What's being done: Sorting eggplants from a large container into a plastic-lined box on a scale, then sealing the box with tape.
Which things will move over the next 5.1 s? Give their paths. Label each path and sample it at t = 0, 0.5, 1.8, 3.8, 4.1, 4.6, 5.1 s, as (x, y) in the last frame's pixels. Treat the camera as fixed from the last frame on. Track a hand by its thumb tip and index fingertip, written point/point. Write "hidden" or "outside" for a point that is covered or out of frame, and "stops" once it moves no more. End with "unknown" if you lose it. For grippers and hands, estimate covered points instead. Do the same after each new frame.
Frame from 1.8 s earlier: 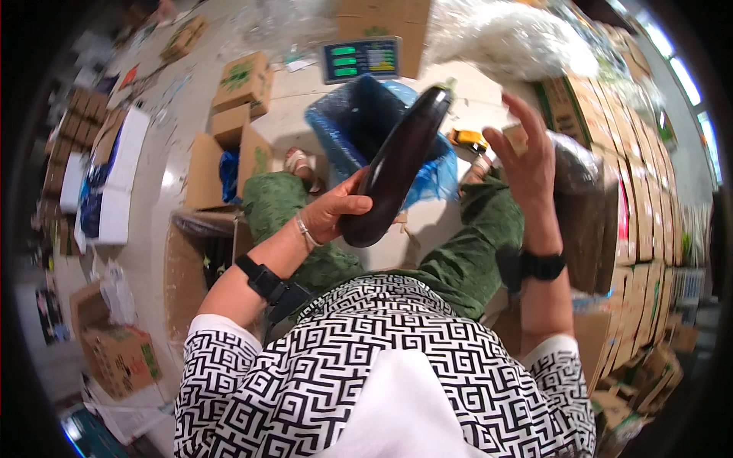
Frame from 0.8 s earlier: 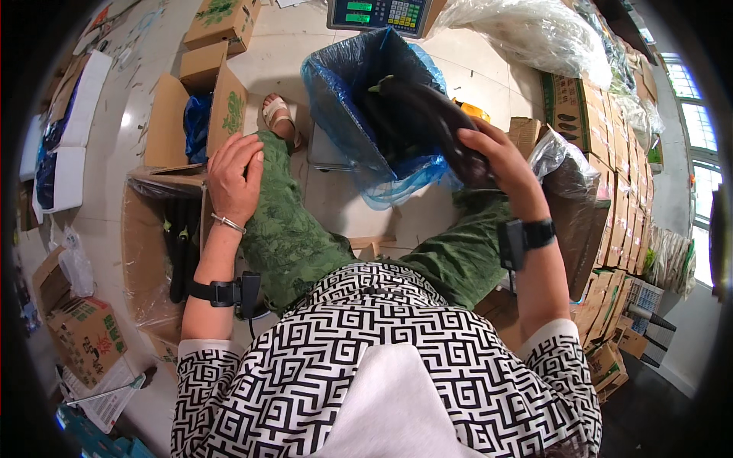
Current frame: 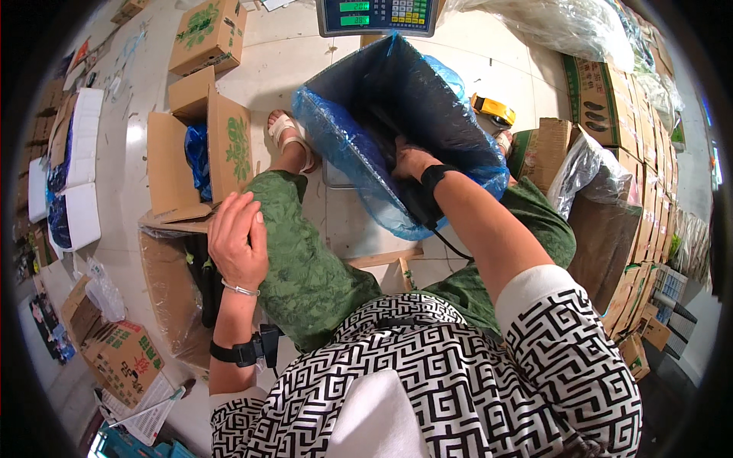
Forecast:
dark purple eggplant: hidden hidden hidden (418, 227) (447, 146) (412, 132) (401, 125)
left hand: (256, 212)/(256, 203) (257, 215)/(257, 204) (240, 167)/(236, 150) (378, 209)/(380, 186) (359, 214)/(376, 177) (361, 205)/(360, 191) (367, 204)/(361, 192)
right hand: (394, 173)/(399, 135) (401, 184)/(402, 148) (543, 166)/(552, 164) (440, 276)/(440, 244) (463, 166)/(456, 169) (405, 136)/(428, 116) (410, 148)/(412, 97)

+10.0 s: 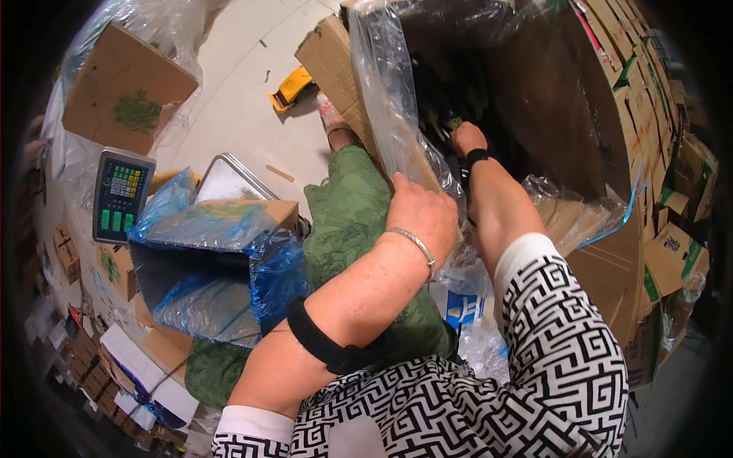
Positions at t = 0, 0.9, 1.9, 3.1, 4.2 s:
dark purple eggplant: (441, 103) outside (221, 295) (249, 237) hidden
left hand: (439, 219)/(430, 207) outside (215, 377)/(210, 371) (216, 383)/(214, 378) (218, 365)/(216, 360)

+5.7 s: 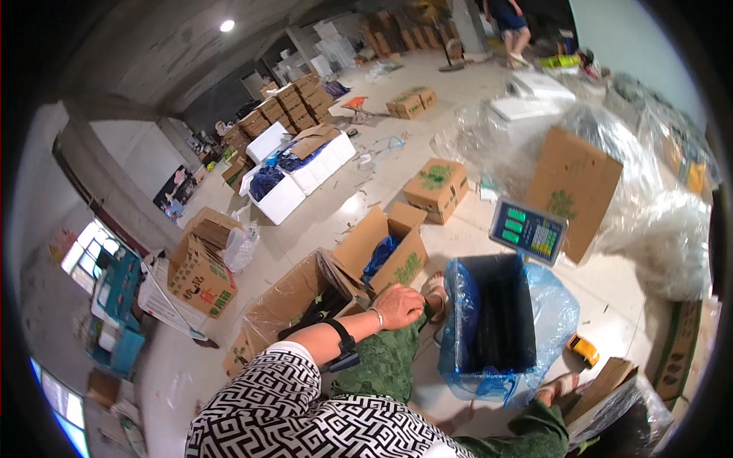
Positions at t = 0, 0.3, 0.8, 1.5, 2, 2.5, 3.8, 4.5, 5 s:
dark purple eggplant: hidden hidden (568, 361) (449, 280) (458, 306) (466, 284) (486, 325) stops
left hand: (420, 312)/(418, 311) (413, 306)/(417, 301) (436, 324)/(468, 297) (408, 224)/(438, 233) (446, 296)/(460, 300) (490, 296)/(509, 272) (448, 323)/(451, 323) (447, 329)/(457, 326) (403, 305)/(407, 301)
right hand: (604, 336)/(612, 323) (640, 353)/(653, 327) (589, 364)/(575, 334) (440, 339)/(452, 317) (431, 357)/(473, 338) (522, 318)/(522, 262) (465, 337)/(486, 328) (478, 357)/(478, 347) (480, 357)/(484, 346)

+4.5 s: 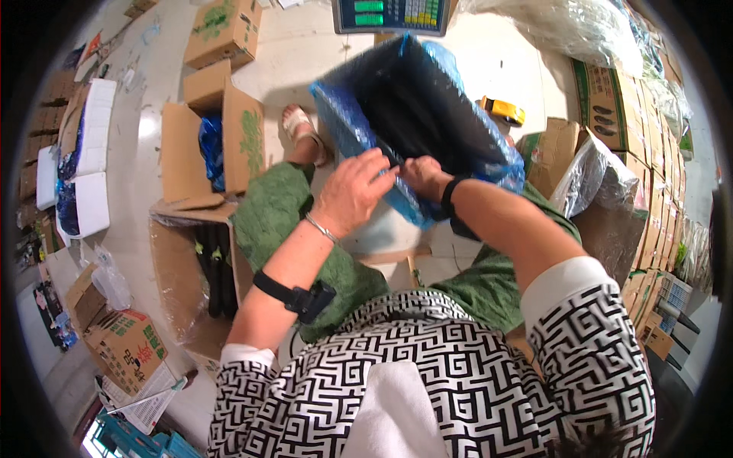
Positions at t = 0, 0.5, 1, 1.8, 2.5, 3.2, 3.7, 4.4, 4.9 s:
left hand: (381, 186)/(391, 175) (309, 203)/(310, 194) (290, 191)/(286, 187) (449, 244)/(408, 64) unknown
right hand: (410, 179)/(401, 167) (430, 188)/(424, 172) (598, 212)/(595, 207) (653, 302)/(673, 254) (641, 364)/(644, 331) unknown

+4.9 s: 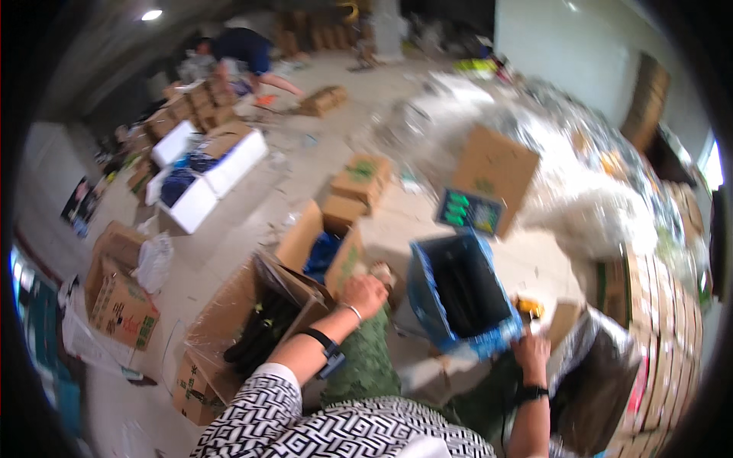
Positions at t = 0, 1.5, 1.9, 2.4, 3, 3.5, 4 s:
left hand: (384, 291)/(379, 292) (363, 297)/(358, 296) (374, 292)/(372, 289) (376, 294)/(372, 292) (377, 288)/(374, 286) (367, 277)/(364, 274) (358, 266)/(353, 264)
right hand: (515, 342)/(523, 338) (421, 391)/(426, 387) (434, 399)/(439, 396) (479, 281)/(485, 283) (434, 337)/(432, 342) (540, 347)/(544, 343) (528, 328)/(521, 331)

